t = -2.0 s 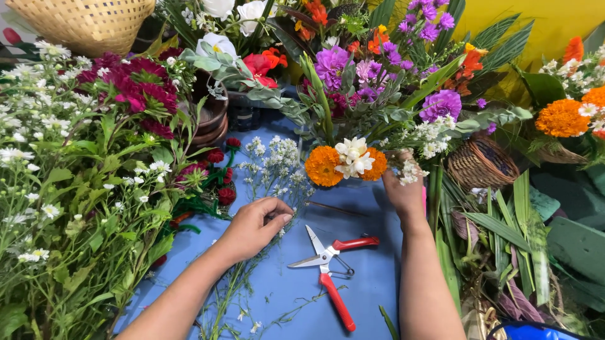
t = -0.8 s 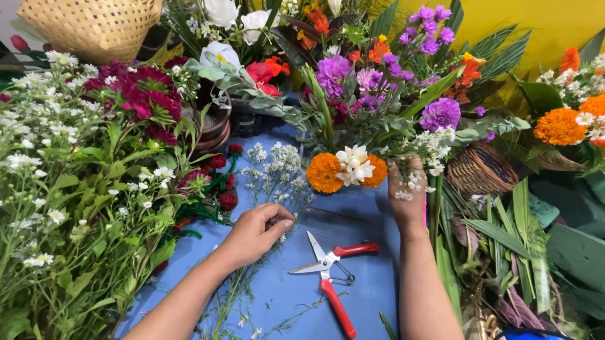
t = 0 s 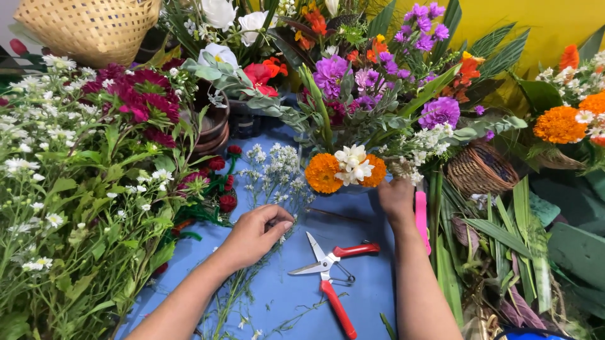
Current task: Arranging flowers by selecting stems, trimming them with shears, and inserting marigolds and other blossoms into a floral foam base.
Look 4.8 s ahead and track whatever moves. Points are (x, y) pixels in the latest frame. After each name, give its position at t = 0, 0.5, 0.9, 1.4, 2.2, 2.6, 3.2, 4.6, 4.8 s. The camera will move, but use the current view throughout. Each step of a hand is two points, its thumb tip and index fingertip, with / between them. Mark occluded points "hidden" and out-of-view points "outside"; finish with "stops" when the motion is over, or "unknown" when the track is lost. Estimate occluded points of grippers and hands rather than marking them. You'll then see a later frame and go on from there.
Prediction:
small white aster sprig: (406, 170) (403, 167) (405, 173) (403, 172) (401, 174) (401, 175) (407, 176) (418, 174) (418, 173)
left hand: (288, 223)/(291, 221) (288, 223)/(291, 222) (286, 223)/(290, 222) (286, 223)/(291, 221) (326, 244)/(338, 201) (320, 233)/(334, 206) (315, 191)/(309, 157) (325, 191)/(321, 169) (326, 190)/(322, 170)
right hand: (382, 181)/(385, 192) (373, 171)/(379, 184) (369, 173)/(375, 172) (375, 181)/(378, 171) (377, 180)/(379, 170) (373, 176)/(371, 165) (383, 174)/(382, 168) (386, 179)/(392, 187) (388, 178)/(393, 190)

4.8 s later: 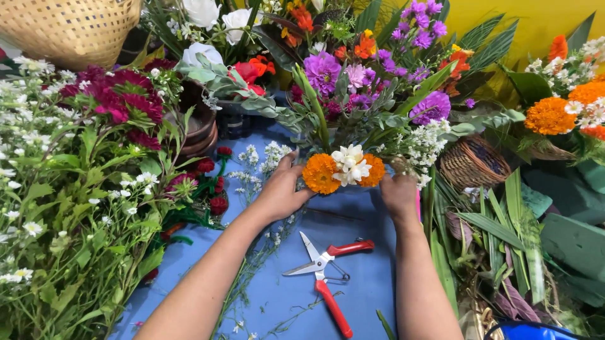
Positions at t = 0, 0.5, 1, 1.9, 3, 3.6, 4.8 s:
large white aster sprig bunch: (258, 167) (258, 167) (258, 167) (258, 167) (258, 167) (280, 181) (247, 179)
left hand: (317, 188)/(313, 168) (317, 186)/(314, 165) (314, 185)/(312, 167) (313, 185)/(313, 166) (310, 186)/(312, 166) (283, 181)/(282, 160) (239, 216)/(233, 224)
right hand: (381, 173)/(387, 186) (374, 178)/(380, 187) (376, 181)/(382, 188) (378, 183)/(382, 192) (403, 187)/(413, 169) (372, 226)/(375, 225) (322, 285)/(330, 255)

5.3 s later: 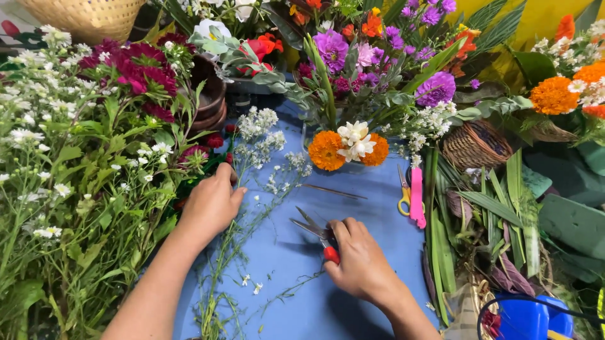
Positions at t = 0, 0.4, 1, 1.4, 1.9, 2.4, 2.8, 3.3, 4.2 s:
red-handled shears: (328, 241) (307, 268) (287, 259) (285, 258) (288, 258) (287, 254) (271, 250) (264, 255) (258, 258)
large white aster sprig bunch: (255, 144) (253, 142) (255, 144) (254, 144) (256, 143) (262, 137) (263, 130) stops
left hand: (244, 190)/(230, 187) (244, 184)/(233, 182) (247, 187)/(237, 185) (248, 187)/(238, 185) (248, 187)/(239, 189) (249, 186)/(249, 188) (247, 182)/(249, 182) (244, 181)/(252, 174) (249, 179)/(249, 176)
right hand: (331, 260)/(329, 230) (304, 278)/(292, 277) (280, 261)/(271, 264) (278, 262)/(270, 267) (277, 262)/(279, 270) (277, 264)/(274, 268) (260, 260)/(262, 265) (249, 262)/(252, 267) (244, 265)/(242, 265)

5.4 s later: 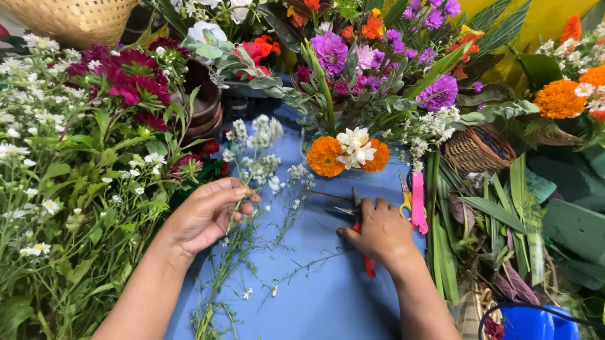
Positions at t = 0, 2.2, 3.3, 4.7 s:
large white aster sprig bunch: (255, 154) (536, 169) (389, 115) (374, 116)
left hand: (243, 191)/(247, 191) (330, 209)/(327, 163) (362, 152)/(343, 152) (361, 150)/(348, 129)
right hand: (342, 231)/(366, 210) (494, 150)/(491, 148) (373, 134)/(376, 108) (362, 135)/(368, 129)

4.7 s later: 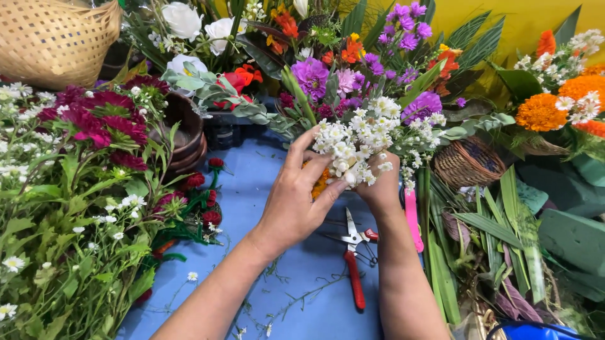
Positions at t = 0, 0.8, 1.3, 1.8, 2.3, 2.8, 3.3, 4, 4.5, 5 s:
small white aster sprig: (409, 168) (409, 168) (409, 168) (409, 168) (409, 168) (409, 168) (409, 168) (409, 168) (409, 168) (404, 185)
large white aster sprig bunch: (359, 140) (350, 140) (353, 137) (351, 137) (348, 136) (346, 138) (349, 144) (345, 147) (345, 147) (333, 156)
flower arrangement with marigolds and purple blooms: (355, 106) (355, 106) (355, 106) (355, 106) (355, 106) (355, 106) (355, 106) (355, 106) (355, 106) (349, 118)
left hand: (346, 181)/(332, 159) (345, 178)/(323, 169) (336, 179)/(315, 164) (340, 179)/(321, 162) (338, 176)/(319, 164) (330, 176)/(314, 171) (312, 177)/(302, 170) (290, 176)/(287, 157) (293, 193)/(287, 191) (284, 201)/(282, 196)
right hand: (349, 159)/(355, 152) (344, 160)/(349, 159) (362, 153)/(365, 141) (350, 153)/(352, 139) (350, 157)/(353, 143) (352, 161)/(356, 147) (366, 166)/(381, 137) (423, 194)/(417, 201) (423, 190)/(418, 201) (399, 194)/(399, 192)

